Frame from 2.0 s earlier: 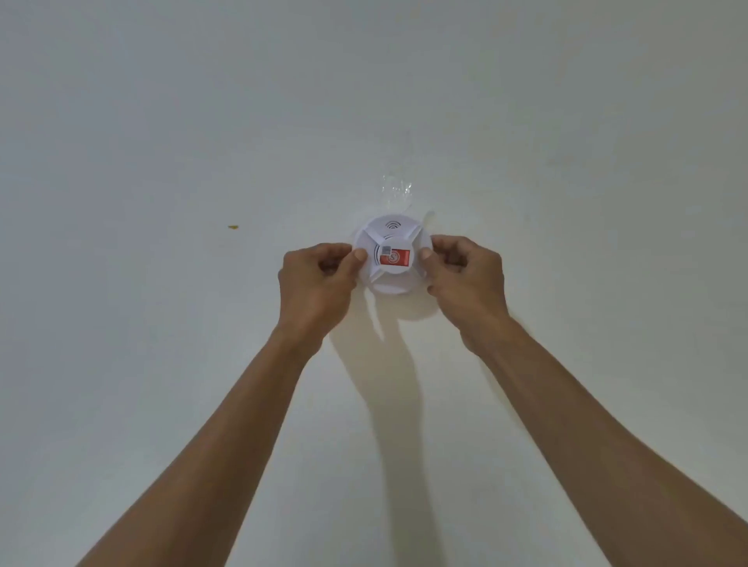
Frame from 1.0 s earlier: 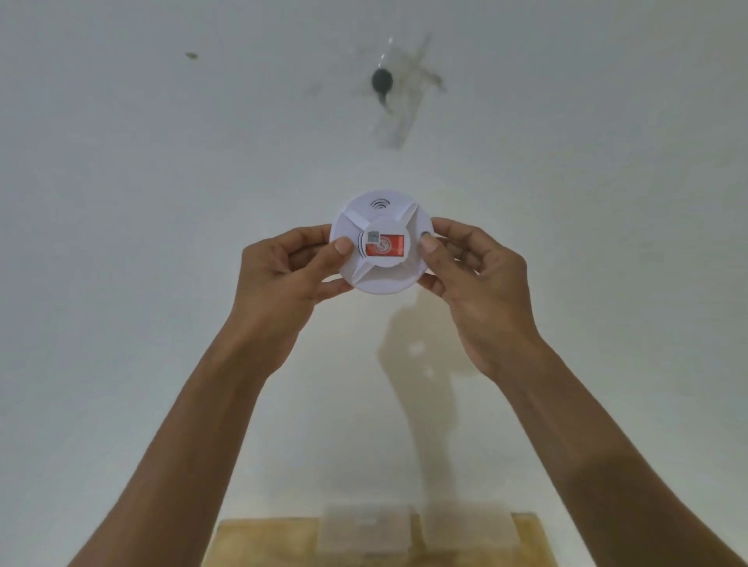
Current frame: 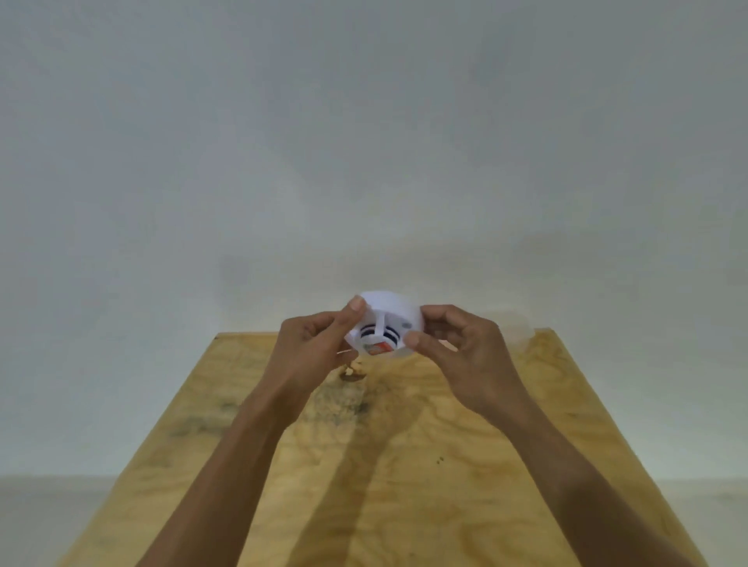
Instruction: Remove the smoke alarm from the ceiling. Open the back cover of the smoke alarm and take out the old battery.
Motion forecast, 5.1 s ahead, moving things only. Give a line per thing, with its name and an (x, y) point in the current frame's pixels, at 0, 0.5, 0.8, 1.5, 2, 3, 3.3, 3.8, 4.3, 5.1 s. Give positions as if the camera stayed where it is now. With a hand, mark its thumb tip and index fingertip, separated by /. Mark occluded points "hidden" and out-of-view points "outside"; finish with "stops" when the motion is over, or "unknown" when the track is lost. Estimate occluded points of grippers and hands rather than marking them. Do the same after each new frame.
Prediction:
white round smoke alarm: (383, 324) (386, 377) (398, 415) (392, 426) (392, 425) (391, 428) (393, 424) (391, 425) (387, 425) (379, 423)
white plastic back cover: hidden (385, 366) (398, 407) (391, 418) (391, 418) (396, 405) (445, 384) (442, 400) stops
left hand: (364, 298)/(373, 324) (380, 398)/(363, 348) (395, 452)/(383, 384) (389, 469)/(383, 398) (403, 457)/(387, 391) (399, 463)/(390, 399) (408, 465)/(387, 386) (407, 459)/(386, 392) (404, 458)/(381, 395) (399, 450)/(387, 394)
right hand: (408, 336)/(412, 319) (409, 423)/(412, 349) (410, 470)/(414, 393) (391, 446)/(407, 393) (384, 434)/(386, 392) (402, 421)/(395, 391) (440, 401)/(451, 376) (436, 414)/(443, 392) (397, 422)/(395, 403) (404, 439)/(390, 424)

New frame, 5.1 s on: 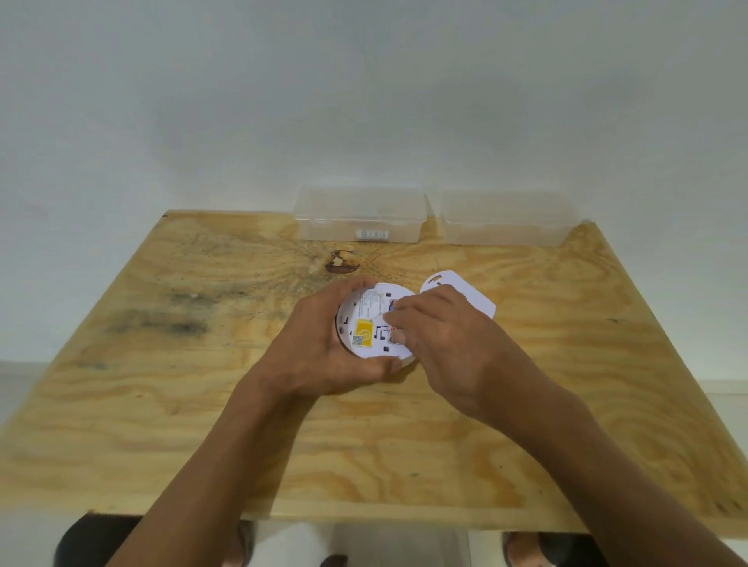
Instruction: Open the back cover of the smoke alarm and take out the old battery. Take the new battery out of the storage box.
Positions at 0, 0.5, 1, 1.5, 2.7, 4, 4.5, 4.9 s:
blue and white battery: (396, 320) (402, 276) (438, 296) (434, 292) (528, 264) hidden hidden (508, 197)
blue and white battery: hidden hidden (408, 323) (408, 322) hidden hidden hidden (505, 203)
clear plastic lidded box: (507, 217) (507, 217) (507, 217) (507, 217) (507, 217) (512, 216) (519, 205) (517, 203)
left hand: (406, 359)/(391, 287) (404, 359)/(386, 281) (409, 358)/(387, 283) (411, 361)/(393, 288) (402, 342)/(373, 264) (476, 235)/(472, 197) (475, 244)/(488, 168) (479, 246)/(481, 143)
right hand: (410, 343)/(392, 325) (395, 277)/(383, 266) (409, 296)/(406, 305) (399, 287)/(411, 297) (505, 219)/(493, 275) (497, 222)/(487, 246) (491, 192)/(487, 200) (508, 203)/(489, 180)

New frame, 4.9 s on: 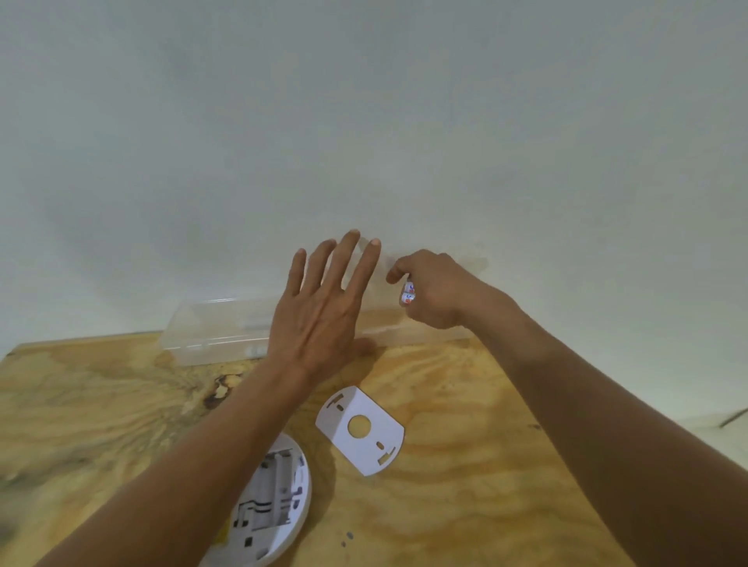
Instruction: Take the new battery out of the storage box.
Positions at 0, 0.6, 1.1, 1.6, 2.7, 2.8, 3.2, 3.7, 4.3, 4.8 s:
blue and white battery: (408, 292) (408, 309) stops
blue and white battery: (406, 299) (413, 317) stops
clear plastic lidded box: (418, 297) (420, 300) (419, 302) (422, 310) (408, 313) stops
left hand: (384, 351)/(366, 244) (378, 353)/(364, 247) (366, 357)/(358, 273) (384, 323)/(373, 292) (359, 333)/(356, 290) (325, 339)/(322, 294) (199, 360)/(188, 307) (199, 354)/(191, 311) (199, 350)/(191, 302) (203, 349)/(157, 259)
right hand: (407, 301)/(387, 276) (428, 298)/(394, 280) (422, 275)/(417, 267) (447, 313)/(448, 297) (413, 324)/(410, 309) (368, 332)/(368, 324) (281, 329)/(279, 362) (284, 332)/(274, 349) (199, 344)/(197, 349) (198, 303)/(205, 310)

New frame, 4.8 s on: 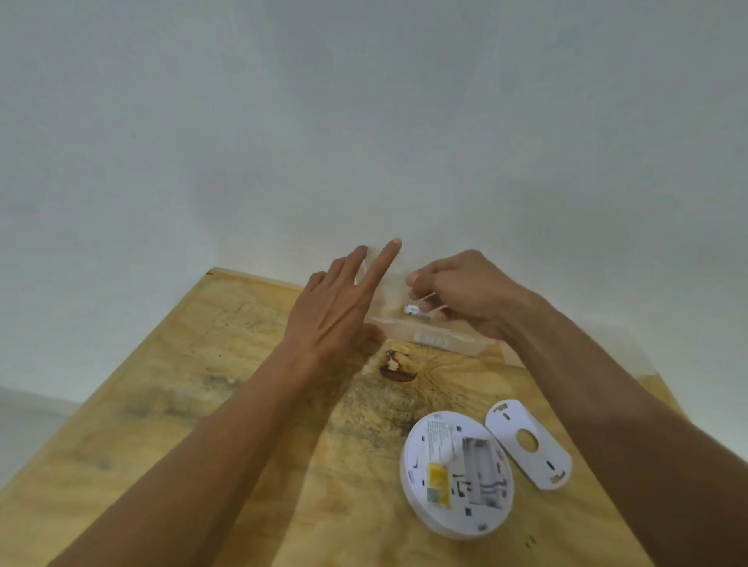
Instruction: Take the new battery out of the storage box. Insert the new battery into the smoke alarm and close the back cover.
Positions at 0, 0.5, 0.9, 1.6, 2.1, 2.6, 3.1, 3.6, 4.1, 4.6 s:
silver-white battery: (415, 310) hidden hidden hidden hidden hidden (542, 422) (535, 429) (507, 464) (482, 480)
silver-white battery: hidden hidden hidden hidden hidden hidden (562, 432) (574, 467) (585, 483) hidden
clear plastic lidded box: (430, 304) (436, 301) (439, 300) (430, 309) (431, 316) stops
left hand: (382, 322)/(388, 234) (388, 324)/(388, 229) (388, 325)/(389, 228) (386, 331)/(384, 242) (386, 331)/(374, 284) (382, 323)/(380, 311) (395, 327)/(380, 291) (453, 428)/(433, 380) (472, 535)/(474, 420) (476, 539)/(459, 414)
right hand: (408, 282)/(407, 289) (403, 300)/(414, 328) (398, 298)/(425, 330) (478, 298)/(481, 276) (467, 331)/(471, 308) (465, 327)/(467, 321) (537, 396)/(524, 396) (543, 414)/(528, 419) (503, 459)/(504, 435) (479, 507)/(466, 484)

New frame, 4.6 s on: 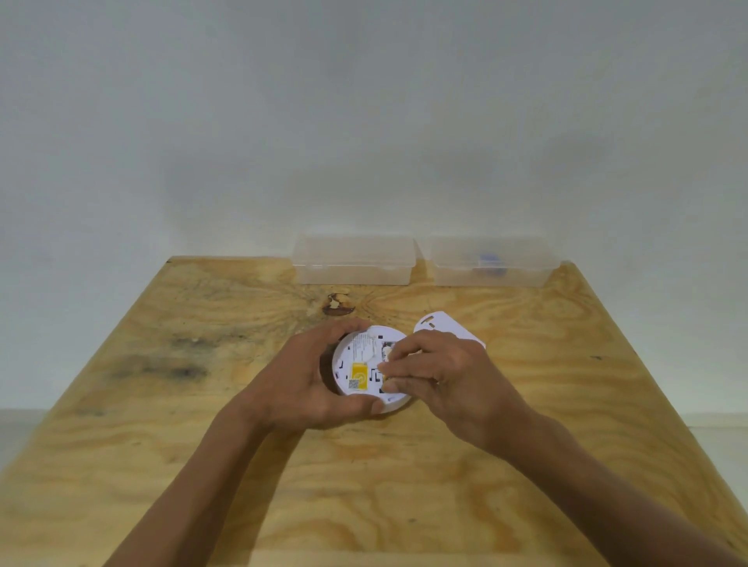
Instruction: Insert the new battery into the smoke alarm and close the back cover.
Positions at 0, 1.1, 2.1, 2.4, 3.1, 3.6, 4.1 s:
right hand: (385, 382)/(379, 371) (416, 289)/(422, 331) (386, 329)/(393, 334) (383, 336)/(397, 348) (386, 354)/(392, 364) (423, 338)/(459, 323) (446, 322)/(451, 304)

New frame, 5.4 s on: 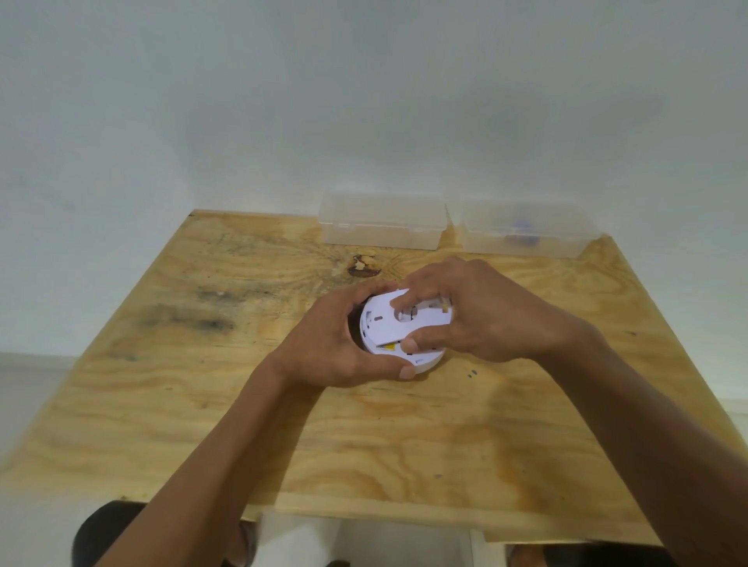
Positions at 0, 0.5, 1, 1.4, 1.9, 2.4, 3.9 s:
right hand: (398, 342)/(390, 307) (400, 342)/(388, 309) (405, 341)/(389, 306) (414, 336)/(393, 305) (398, 340)/(388, 297) (404, 343)/(395, 291) (401, 341)/(376, 322)

